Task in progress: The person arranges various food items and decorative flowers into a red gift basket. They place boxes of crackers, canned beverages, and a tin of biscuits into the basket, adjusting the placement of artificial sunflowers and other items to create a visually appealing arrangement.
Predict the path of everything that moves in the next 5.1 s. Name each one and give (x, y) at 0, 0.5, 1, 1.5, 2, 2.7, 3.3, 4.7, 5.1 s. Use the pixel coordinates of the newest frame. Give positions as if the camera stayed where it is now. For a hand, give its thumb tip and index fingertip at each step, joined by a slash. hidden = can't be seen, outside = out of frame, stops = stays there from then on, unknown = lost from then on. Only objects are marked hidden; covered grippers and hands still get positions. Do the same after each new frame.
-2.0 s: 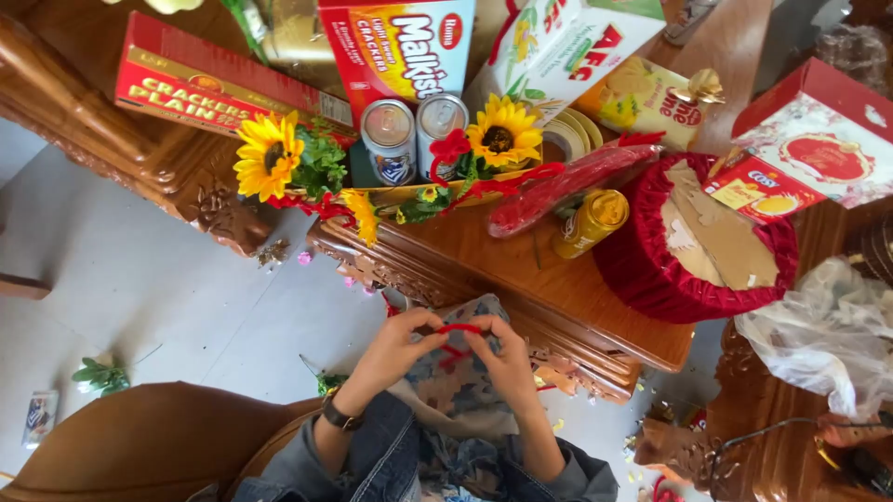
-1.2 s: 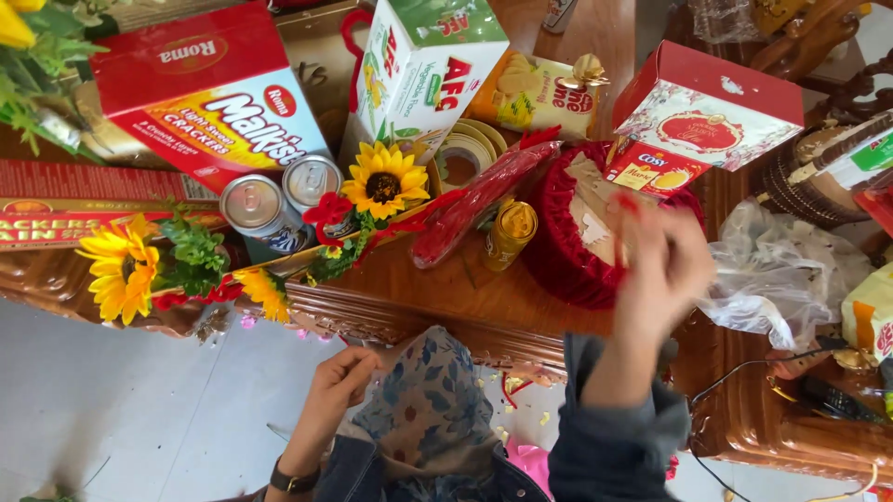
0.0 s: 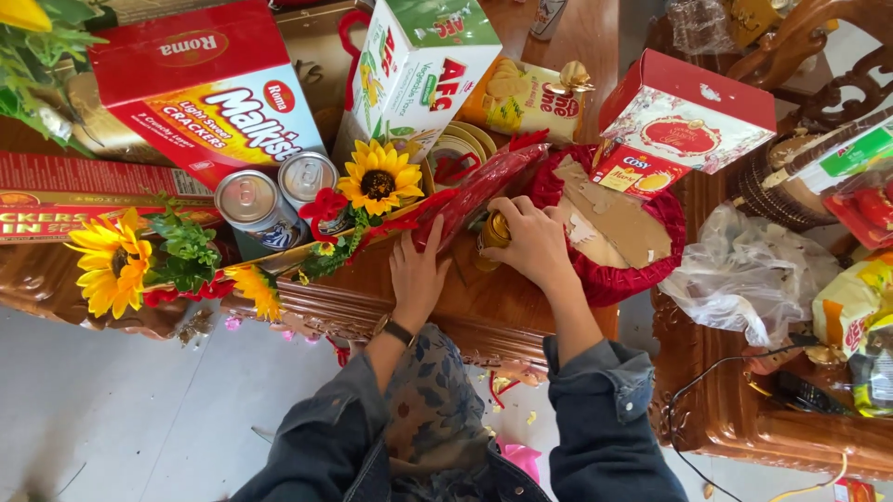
gold drink can: (494, 237) (487, 108) hidden hidden hidden hidden hidden hidden hidden
artificial sunflower with leaves: (377, 183) (377, 183) (377, 183) (377, 183) (409, 166) (562, 128) (702, 164) hidden hidden
artificial sunflower with leaves: (131, 261) (131, 261) (131, 261) (131, 261) (130, 236) (110, 242) (407, 194) (476, 161) (476, 161)
left hand: (445, 258)/(438, 214) (412, 271)/(438, 248) (420, 246)/(434, 218) (378, 272)/(378, 260) (187, 248)/(89, 242) (108, 261)/(73, 257) (428, 231)/(383, 202) (254, 233)/(205, 209) (300, 234)/(215, 198)
right hand: (486, 257)/(492, 207) (484, 126)/(496, 73) (445, 142)/(454, 90) (394, 201)/(424, 145) (424, 178)/(419, 166) (550, 136)/(581, 135) (688, 168)/(713, 177) (333, 222)/(368, 153) (299, 217)/(339, 169)

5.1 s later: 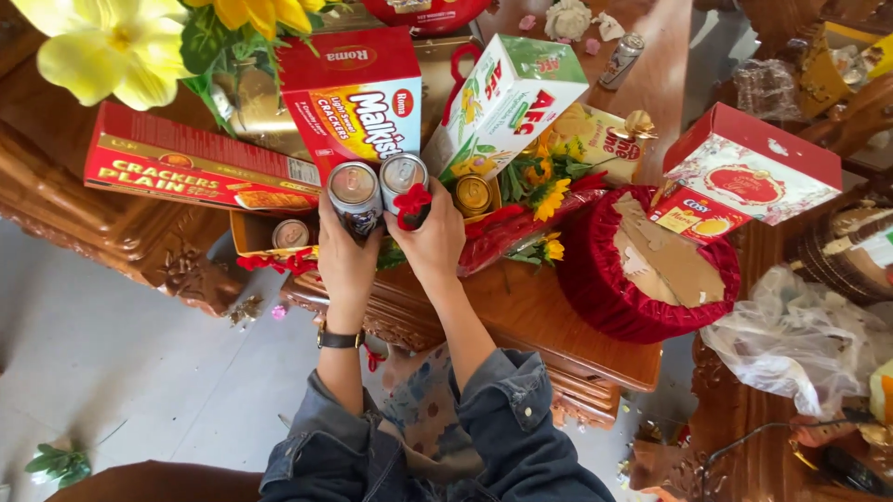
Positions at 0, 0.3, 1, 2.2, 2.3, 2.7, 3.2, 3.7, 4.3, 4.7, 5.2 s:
silver and dark blue can: (356, 197) (355, 199) (353, 199) (348, 201) (349, 203) (334, 197) (372, 225) (515, 288) (509, 273) stops
silver can with red flower: (406, 187) (425, 186) (789, 236) (665, 265) (620, 273) (553, 262) stops
left hand: (383, 231)/(324, 188) (384, 230)/(324, 189) (386, 223)/(334, 195) (385, 219)/(324, 194) (386, 220)/(325, 189) (367, 221)/(306, 184) (416, 255)/(338, 198) (528, 311)/(504, 270) (459, 263)/(445, 245) (362, 185)/(285, 153) (378, 197)/(316, 173)
right hand: (386, 215)/(428, 178) (399, 211)/(447, 175) (751, 235)/(804, 241) (633, 274)/(694, 258) (593, 282)/(647, 265) (526, 274)/(570, 258) (418, 307)/(476, 248) (509, 338)/(531, 305) (553, 268)/(574, 247) (484, 132)/(605, 92) (478, 97)/(589, 62)

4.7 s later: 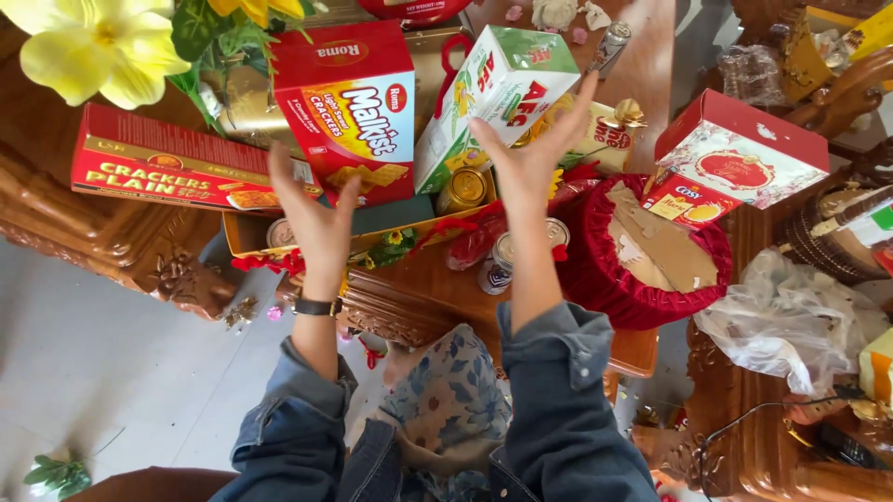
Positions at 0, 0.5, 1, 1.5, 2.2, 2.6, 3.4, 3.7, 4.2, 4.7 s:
green and white AFC cracker box: (495, 100) (489, 100) (487, 97) (616, 100) (823, 192) (814, 191) (809, 188) (799, 185) (805, 190) (820, 194)
red Roma Malkist cracker box: (349, 114) (346, 113) (346, 111) (341, 111) (337, 102) (337, 105) (358, 119) (359, 128) (366, 161) (383, 144)
left hand: (355, 176)/(277, 146) (371, 189)/(309, 166) (368, 185)/(306, 165) (368, 187)/(305, 170) (367, 183)/(303, 166) (365, 184)/(305, 168) (354, 133)/(281, 87) (352, 135)/(307, 89) (361, 183)/(308, 136) (358, 175)/(297, 141)
right hand: (474, 119)/(592, 76) (468, 84)/(575, 46) (471, 83)/(576, 39) (663, 56)/(789, 33) (831, 152)/outside (804, 158)/outside (791, 142)/outside (800, 141)/outside (818, 137)/outside (866, 183)/outside

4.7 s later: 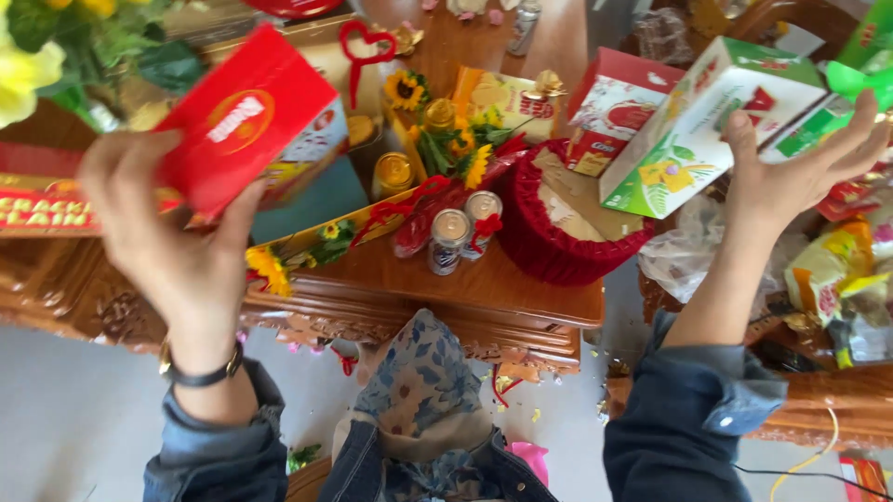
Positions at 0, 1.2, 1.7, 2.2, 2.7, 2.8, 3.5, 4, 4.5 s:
green and white AFC cracker box: (705, 128) (709, 125) (701, 130) (698, 134) (701, 132) (699, 131) (703, 131) (711, 146) (714, 153)
red Roma Malkist cracker box: (258, 125) (596, 90) (582, 99) (585, 102) (607, 105) (606, 106) (603, 109) (608, 121) (616, 129)
left hand: (242, 160)/(160, 129) (576, 63)/outside (553, 163)/(535, 110) (549, 168)/(535, 121) (562, 172)/(552, 127) (558, 177)/(547, 130) (558, 193)/(533, 158) (560, 206)/(535, 172) (538, 201)/(514, 146)
right hand: (732, 110)/(856, 101) (652, 254)/(701, 242) (636, 199)/(669, 166) (628, 209)/(665, 167) (626, 208)/(660, 165) (625, 208)/(659, 167) (620, 194)/(656, 170) (621, 208)/(656, 186) (633, 213)/(693, 188)

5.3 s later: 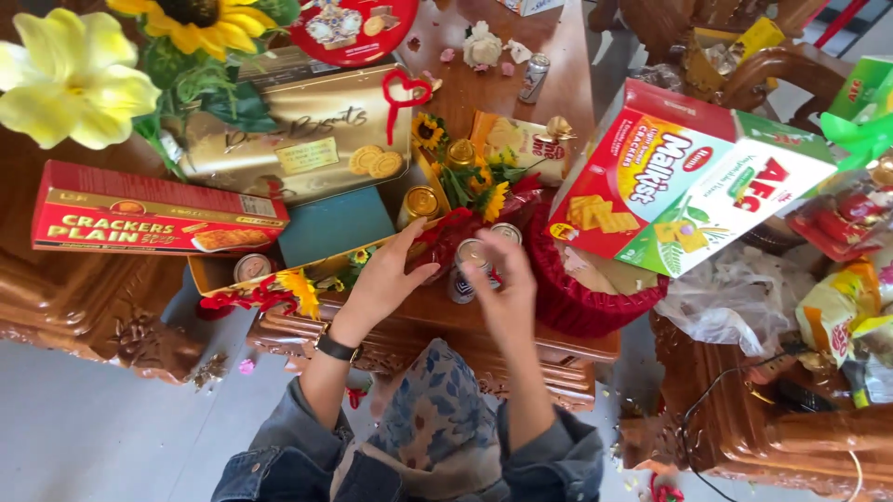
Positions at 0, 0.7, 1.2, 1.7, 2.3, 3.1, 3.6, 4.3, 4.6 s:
gold drink can: (417, 206) (417, 206) (413, 191) (500, 191) (521, 286) (504, 278) stops
long red plain crackers box: (156, 213) (156, 213) (156, 213) (156, 213) (156, 213) (156, 213) (156, 213) (164, 218) (127, 250)
left hand: (436, 267)/(423, 219) (442, 209)/(435, 182) (422, 208)/(409, 175) (505, 216)/(506, 155) (533, 309)/(529, 266) (487, 293)/(467, 281) (304, 280)/(297, 271) (169, 237)/(147, 223) (146, 268)/(121, 249)
right hand: (462, 263)/(480, 232) (413, 339)/(416, 318) (433, 336)/(435, 315) (488, 312)/(514, 281) (507, 320)/(525, 303) (484, 308)/(514, 292) (479, 322)/(516, 292) stops

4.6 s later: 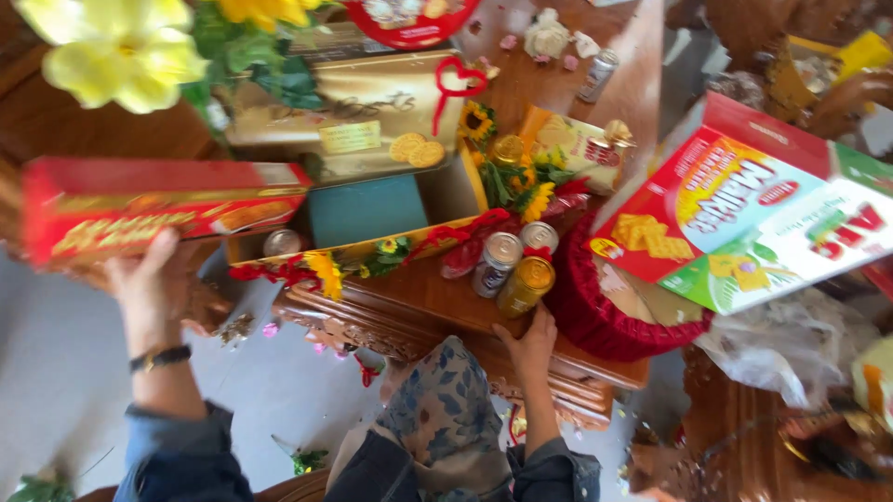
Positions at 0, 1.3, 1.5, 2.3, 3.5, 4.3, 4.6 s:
long red plain crackers box: (165, 206) outside outside outside (803, 116) stops
left hand: (171, 231)/(151, 209) (522, 359)/(537, 329) (504, 358)/(518, 332) (475, 350)/(488, 327) (444, 355)/(432, 338) (279, 234)/(285, 232) (221, 128)/(221, 124)
right hand: (495, 326)/(540, 299) outside outside (885, 191)/outside (421, 312)/(419, 296) (382, 300)/(393, 255) (378, 342)/(378, 313)

